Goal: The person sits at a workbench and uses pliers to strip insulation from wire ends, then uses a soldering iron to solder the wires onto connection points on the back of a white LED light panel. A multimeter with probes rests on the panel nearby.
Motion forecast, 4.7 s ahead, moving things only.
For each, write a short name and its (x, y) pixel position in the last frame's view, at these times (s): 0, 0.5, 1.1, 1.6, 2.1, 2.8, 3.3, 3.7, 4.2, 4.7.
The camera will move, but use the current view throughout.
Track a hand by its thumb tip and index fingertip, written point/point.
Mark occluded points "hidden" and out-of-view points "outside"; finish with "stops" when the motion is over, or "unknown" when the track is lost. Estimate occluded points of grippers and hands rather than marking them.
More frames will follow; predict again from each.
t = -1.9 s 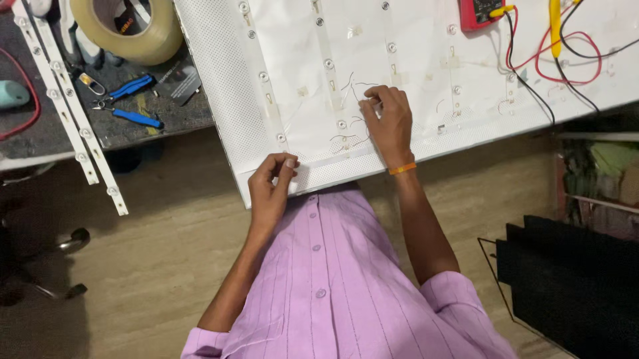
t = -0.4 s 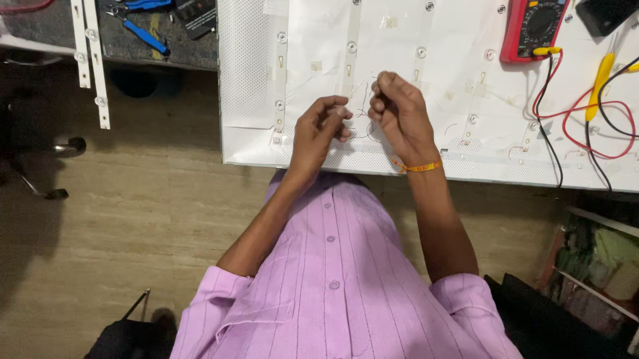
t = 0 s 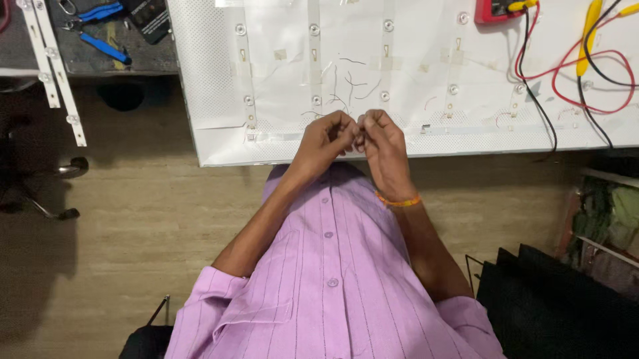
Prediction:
short thin black wire: (358, 124) (371, 193) hidden hidden hidden hidden hidden (374, 146) hidden hidden
left hand: (355, 129)/(355, 134) (363, 200)/(359, 195) (378, 137)/(373, 139) (376, 129)/(391, 114) (371, 126)/(391, 113) (388, 126)/(400, 105) (374, 153)/(375, 133) (369, 152)/(364, 146) (348, 139)/(340, 144) (277, 155)/(269, 164)
right hand: (370, 121)/(365, 121) (379, 197)/(378, 190) (406, 139)/(409, 137) (399, 126)/(405, 129) (407, 126)/(401, 124) (396, 129)/(401, 130) (385, 145)/(388, 145) (381, 139)/(377, 140) (349, 139)/(349, 133) (274, 160)/(270, 148)

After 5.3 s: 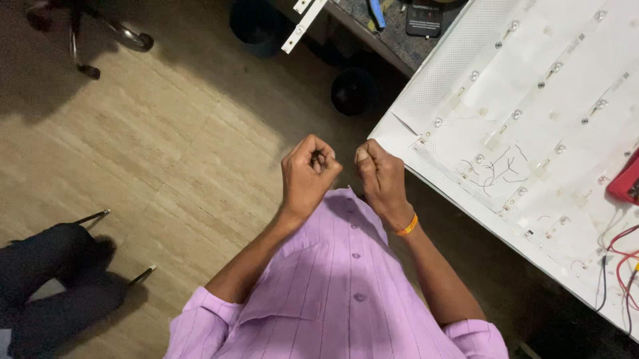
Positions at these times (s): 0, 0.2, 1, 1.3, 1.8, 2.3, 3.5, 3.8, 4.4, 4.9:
blue-handled cutting pliers: (376, 12) (376, 12) outside (420, 1) (319, 136) (310, 149) (310, 167) (311, 173) (310, 187) (336, 208)
short thin black wire: hidden hidden hidden hidden (287, 111) (275, 126) hidden hidden hidden hidden
left hand: (333, 155)/(326, 157) (327, 156)/(321, 159) (274, 139)/(271, 142) (283, 103)/(286, 104) (279, 110)/(278, 107) (272, 130)/(269, 124) (281, 154)/(276, 150) (282, 159)/(278, 154) (283, 179)/(276, 177) (257, 164)/(247, 163)
right hand: (360, 152)/(357, 160) (341, 147)/(342, 137) outside outside (298, 141)/(298, 112) (289, 155)/(287, 127) (293, 169)/(295, 150) (291, 172)/(296, 157) (287, 179)/(301, 180) (308, 189)/(330, 194)

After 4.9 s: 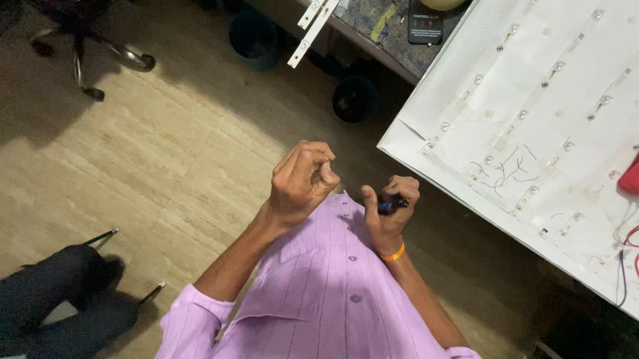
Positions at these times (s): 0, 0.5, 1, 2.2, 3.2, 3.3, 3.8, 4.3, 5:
blue-handled cutting pliers: (389, 204) (407, 189) (407, 190) (393, 211) (375, 208) stops
short thin black wire: hidden (379, 175) (379, 178) (368, 193) (364, 193) (360, 191) (355, 179) (365, 186) (362, 188)
left hand: (327, 160)/(320, 158) (378, 181)/(375, 172) (372, 182)/(374, 173) (359, 190)/(363, 188) (363, 187)/(366, 184) (360, 184)/(363, 184) (349, 176)/(353, 171) (361, 188)/(362, 183) (359, 189)/(361, 186)
right hand: (366, 186)/(393, 189) (381, 184)/(396, 180) (380, 184)/(394, 171) (384, 201)/(390, 188) (355, 201)/(376, 195) (356, 204)/(377, 196) (364, 211)/(369, 188) (364, 204)/(374, 190) (361, 200)/(370, 194)

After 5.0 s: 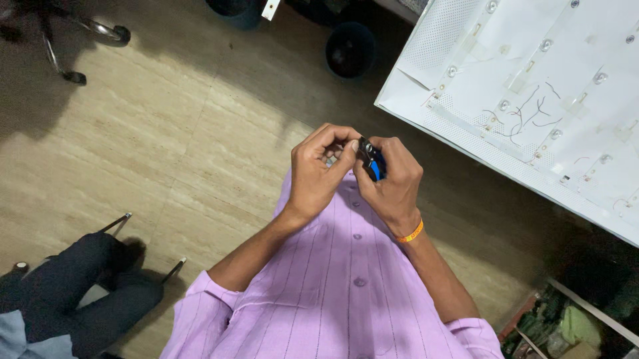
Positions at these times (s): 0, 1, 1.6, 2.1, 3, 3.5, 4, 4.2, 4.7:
blue-handled cutting pliers: (372, 161) (396, 162) (451, 215) (545, 206) (613, 93) (638, 129) outside outside (633, 191)
short thin black wire: (358, 141) (361, 145) hidden hidden hidden hidden outside outside outside
left hand: (355, 143)/(357, 138) (354, 134)/(347, 131) (495, 105)/(489, 109) (546, 109)/(542, 112) (557, 131)/(557, 130) (594, 71)/(597, 77) (627, 39)/outside (627, 42)/outside (567, 75)/(563, 73)
right hand: (360, 155)/(369, 147) (373, 152)/(388, 156) (435, 200)/(444, 204) (530, 207)/(529, 197) (596, 87)/(631, 69) (623, 121)/outside (633, 169)/outside (635, 168)/outside outside

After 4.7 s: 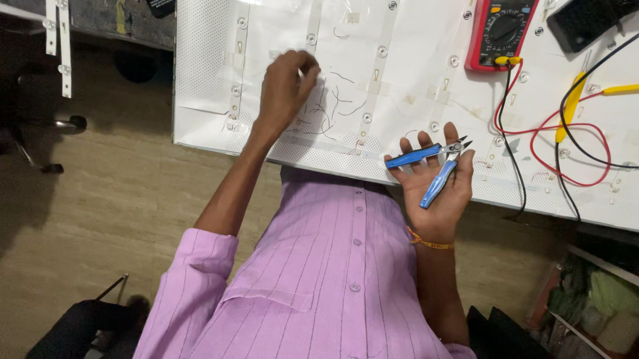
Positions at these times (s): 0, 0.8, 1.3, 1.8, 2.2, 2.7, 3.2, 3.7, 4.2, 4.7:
blue-handled cutting pliers: (435, 166) (413, 138) (399, 140) (382, 168) (380, 173) (373, 181) (397, 190) (398, 180) (394, 173) (382, 187)
short thin black wire: (335, 103) (352, 124) (364, 139) (368, 149) (367, 156) (360, 165) (359, 163) (369, 165) (370, 164) (355, 175)
left hand: (319, 67)/(316, 66) (356, 134)/(349, 129) (362, 147)/(367, 143) (362, 153)/(362, 149) (364, 163)/(364, 155) (359, 171)/(352, 169) (357, 169)/(351, 166) (363, 177)/(363, 165) (329, 147)/(326, 148) (347, 171)/(351, 174)
right hand: (467, 155)/(448, 130) (388, 130)/(395, 116) (368, 138)/(379, 131) (373, 160)/(374, 149) (368, 163)/(371, 153) (360, 171)/(368, 165) (376, 170)/(390, 177) (373, 172)/(375, 168) (371, 166)/(372, 163) (354, 180)/(357, 170)

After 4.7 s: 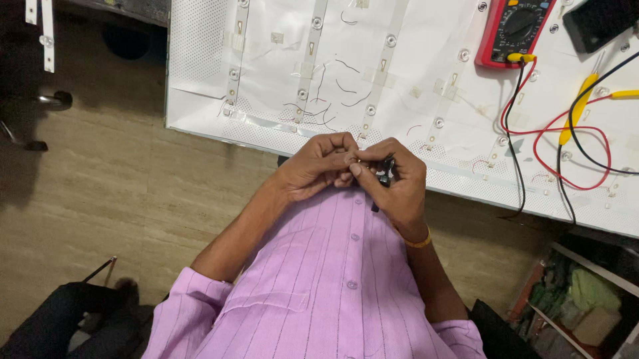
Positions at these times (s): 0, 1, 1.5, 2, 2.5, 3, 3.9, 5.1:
blue-handled cutting pliers: (385, 174) (396, 166) (388, 197) (384, 159) (379, 158) (409, 173) (408, 178) (385, 184)
short thin black wire: (356, 160) (373, 142) (343, 120) (367, 136) (365, 137) (338, 137) (345, 2) (345, 2)
left hand: (349, 155)/(353, 158) (364, 136)/(372, 129) (334, 125)/(341, 119) (358, 141)/(361, 137) (361, 142)/(359, 139) (335, 138)/(327, 139) outside (352, 104)/(356, 101)
right hand: (356, 164)/(360, 153) (378, 147)/(384, 146) (371, 209)/(379, 175) (371, 154)/(377, 132) (366, 160)/(374, 139) (395, 154)/(406, 162) (388, 164)/(400, 166) (388, 181)/(388, 156)

